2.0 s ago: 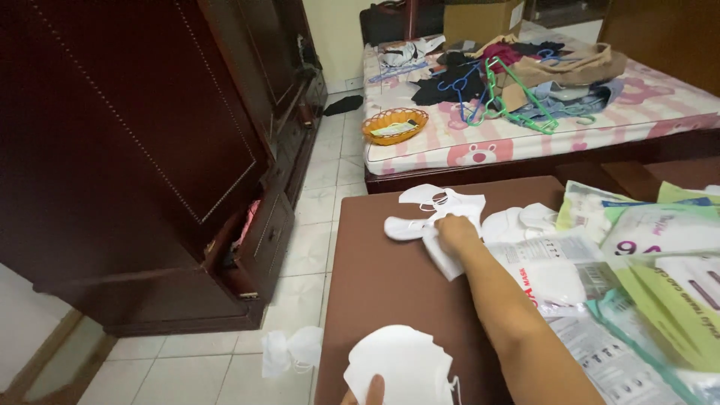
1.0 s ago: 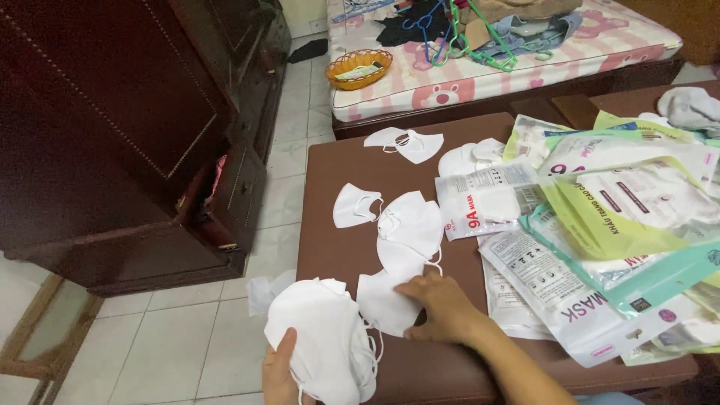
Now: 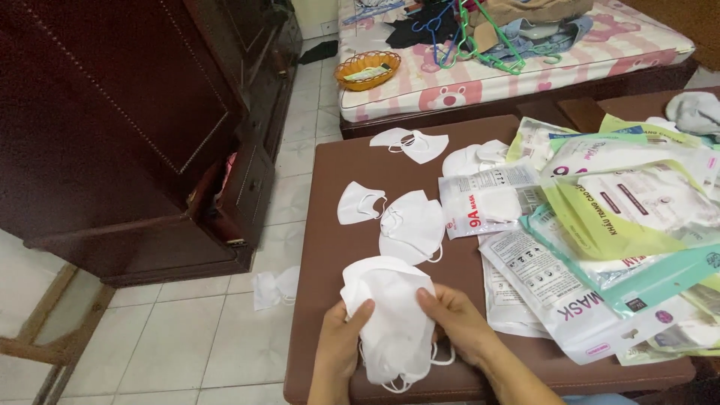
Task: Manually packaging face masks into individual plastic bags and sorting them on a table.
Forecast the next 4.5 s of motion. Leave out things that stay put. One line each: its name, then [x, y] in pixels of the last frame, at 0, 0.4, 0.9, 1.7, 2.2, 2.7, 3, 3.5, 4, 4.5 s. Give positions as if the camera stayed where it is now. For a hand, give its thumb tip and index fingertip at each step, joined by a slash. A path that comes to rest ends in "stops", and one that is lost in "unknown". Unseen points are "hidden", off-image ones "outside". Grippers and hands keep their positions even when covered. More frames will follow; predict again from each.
stack of white face masks: [388, 318] [366, 299] [375, 309] [318, 315] [316, 312] [347, 318] [311, 319] [315, 317] [314, 316] [359, 316]
white face mask: [394, 321] [375, 302] hidden hidden hidden hidden hidden hidden hidden hidden
left hand: [369, 301]/[374, 298] [344, 284]/[346, 269] [349, 299]/[362, 290] [300, 313]/[274, 289] [293, 316]/[297, 304] [327, 306]/[333, 301] [291, 320]/[265, 297] [297, 326]/[304, 311] [294, 324]/[302, 317] [331, 300]/[333, 290]
right hand: [422, 291]/[415, 301] [441, 262]/[427, 234] [436, 236]/[430, 234] [388, 290]/[388, 267] [396, 295]/[401, 289] [373, 294]/[375, 277] [383, 290]/[391, 255] [414, 255]/[415, 255] [390, 268]/[389, 260] [396, 263]/[397, 265]

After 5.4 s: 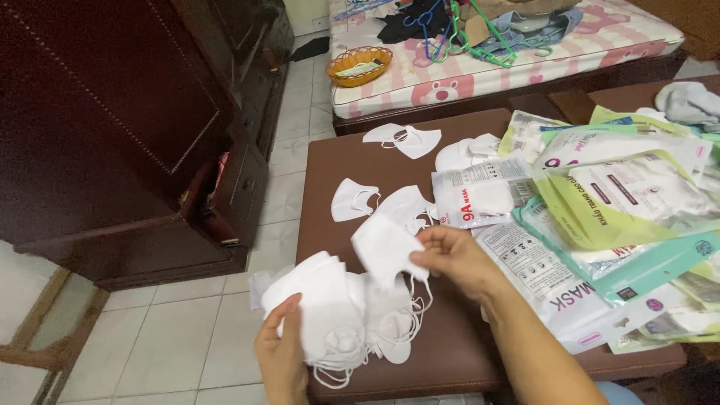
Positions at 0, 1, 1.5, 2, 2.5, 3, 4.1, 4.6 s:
stack of white face masks: [317, 309] [345, 307] [360, 303] [302, 299] [359, 297] [370, 287] [345, 292] [365, 299]
white face mask: [388, 250] [344, 291] hidden hidden hidden hidden hidden hidden
white face mask: hidden [397, 238] [367, 285] hidden hidden hidden hidden hidden
white face mask: hidden hidden hidden [383, 297] [424, 262] hidden hidden hidden
white face mask: hidden hidden hidden hidden hidden hidden [504, 229] [374, 296]
left hand: [293, 305]/[302, 298] [322, 305]/[330, 292] [338, 291]/[345, 287] [271, 301]/[273, 286] [336, 279]/[348, 280] [352, 269]/[341, 286] [325, 288]/[277, 267] [348, 292]/[336, 269]
right hand: [409, 262]/[413, 249] [411, 252]/[406, 253] [393, 278]/[394, 276] [399, 293]/[400, 273] [446, 259]/[444, 247] [431, 263]/[433, 245] [538, 225]/[541, 216] [420, 257]/[411, 259]

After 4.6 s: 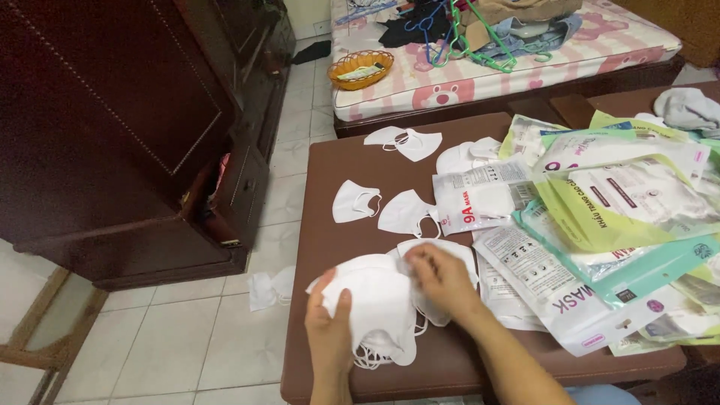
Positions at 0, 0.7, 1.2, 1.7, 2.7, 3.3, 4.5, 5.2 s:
stack of white face masks: [362, 301] [346, 302] [343, 299] [356, 304] [375, 306] [359, 304] [347, 305] [373, 301]
white face mask: [441, 270] [427, 270] [419, 277] [365, 300] hidden hidden hidden hidden
white face mask: hidden hidden hidden [427, 272] [386, 295] hidden hidden hidden
white face mask: hidden hidden hidden hidden hidden [425, 280] [415, 259] [375, 288]
left hand: [345, 294]/[334, 272] [327, 299]/[339, 287] [319, 287]/[340, 280] [336, 295]/[336, 287] [360, 289]/[367, 283] [336, 299]/[352, 284] [326, 295]/[333, 290] [355, 284]/[356, 275]
right hand: [417, 260]/[408, 262] [435, 253]/[432, 248] [434, 238]/[426, 235] [434, 265]/[434, 238] [395, 287]/[392, 263] [441, 260]/[436, 252] [422, 246]/[432, 247] [403, 264]/[404, 256]

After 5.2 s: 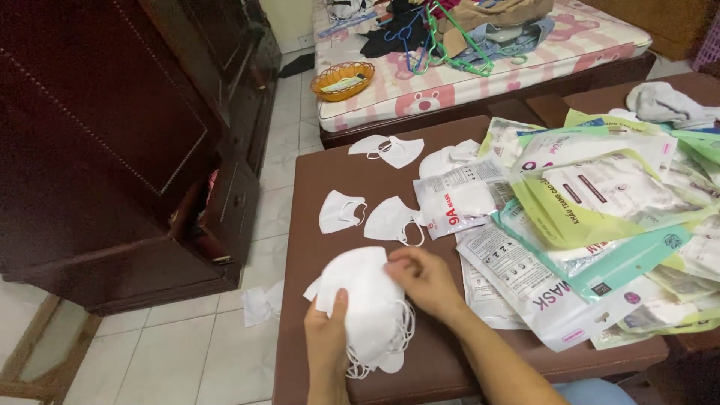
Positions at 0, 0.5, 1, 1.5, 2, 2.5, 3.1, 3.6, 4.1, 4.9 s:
stack of white face masks: [360, 306] [294, 305] [310, 312] [334, 315] [362, 310] [335, 310] [349, 315] [351, 306] [307, 307] [326, 311]
white face mask: hidden [367, 315] [375, 295] [406, 279] [363, 297] hidden hidden hidden hidden hidden
white face mask: hidden hidden hidden hidden hidden [398, 294] [367, 295] [344, 298] hidden hidden
left hand: [341, 290]/[343, 281] [274, 305]/[294, 311] [281, 305]/[283, 288] [315, 306]/[327, 297] [339, 294]/[348, 288] [311, 300]/[317, 295] [311, 291]/[333, 289] [323, 294]/[320, 283] [280, 304]/[288, 287] [301, 305]/[307, 290]
right hand: [388, 268]/[390, 259] [369, 295]/[378, 272] [385, 274]/[385, 266] [424, 249]/[417, 239] [383, 265]/[381, 260] [404, 279]/[414, 254] [380, 272]/[377, 248] [389, 270]/[386, 261] [366, 280]/[375, 277] [374, 260]/[376, 255]

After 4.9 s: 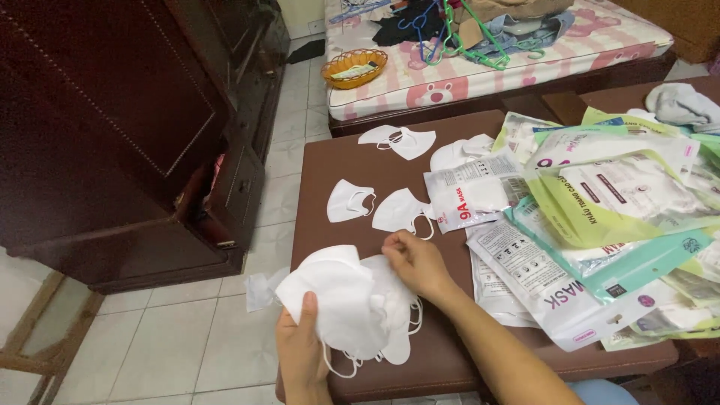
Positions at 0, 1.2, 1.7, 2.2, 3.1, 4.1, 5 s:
stack of white face masks: [334, 301] [345, 309] [337, 312] [331, 314] [318, 318] [309, 323] [299, 323]
white face mask: hidden hidden [359, 297] [376, 270] hidden hidden hidden
white face mask: hidden hidden hidden hidden [416, 264] [312, 314] hidden
left hand: [310, 294]/[316, 279] [320, 299]/[302, 307] unknown
right hand: [384, 253]/[385, 248] [371, 262]/[369, 258] [379, 277]/[378, 271] [402, 256]/[406, 252] [438, 231]/[436, 222] [381, 277]/[380, 271] [374, 290]/[377, 256]

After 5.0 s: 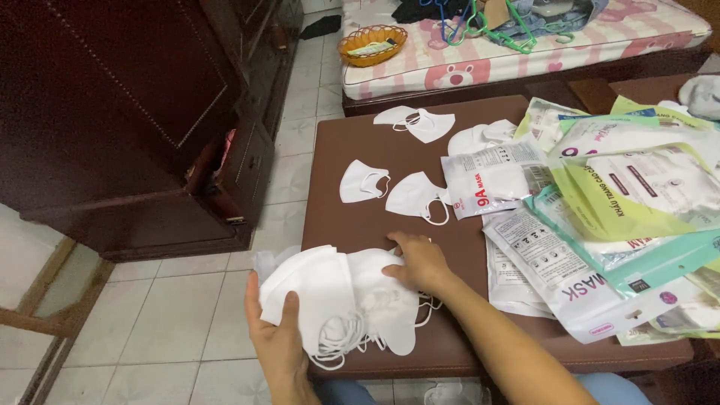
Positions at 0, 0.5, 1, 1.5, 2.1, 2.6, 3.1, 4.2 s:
stack of white face masks: [312, 298] [316, 303] [320, 304] [364, 298] [325, 302] [357, 304] [312, 298] [361, 290]
white face mask: [380, 281] [380, 279] [402, 233] [363, 287] hidden hidden hidden hidden
white face mask: hidden hidden hidden hidden [402, 258] [360, 282] [314, 286] hidden
white face mask: hidden hidden hidden hidden hidden hidden [402, 271] [365, 277]
left hand: [290, 293]/[251, 274] [295, 293]/[277, 275] [298, 293]/[293, 278] [324, 275]/[335, 268] [291, 282]/[296, 285] [301, 276]/[324, 271] [282, 285]/[279, 280] [335, 292]/[330, 277]
right hand: [386, 271]/[389, 237] [393, 266]/[392, 248] [423, 225]/[435, 221] [382, 268]/[381, 249] [413, 250]/[415, 237] [380, 256]/[384, 254] [413, 261]/[418, 230] [401, 270]/[390, 223]

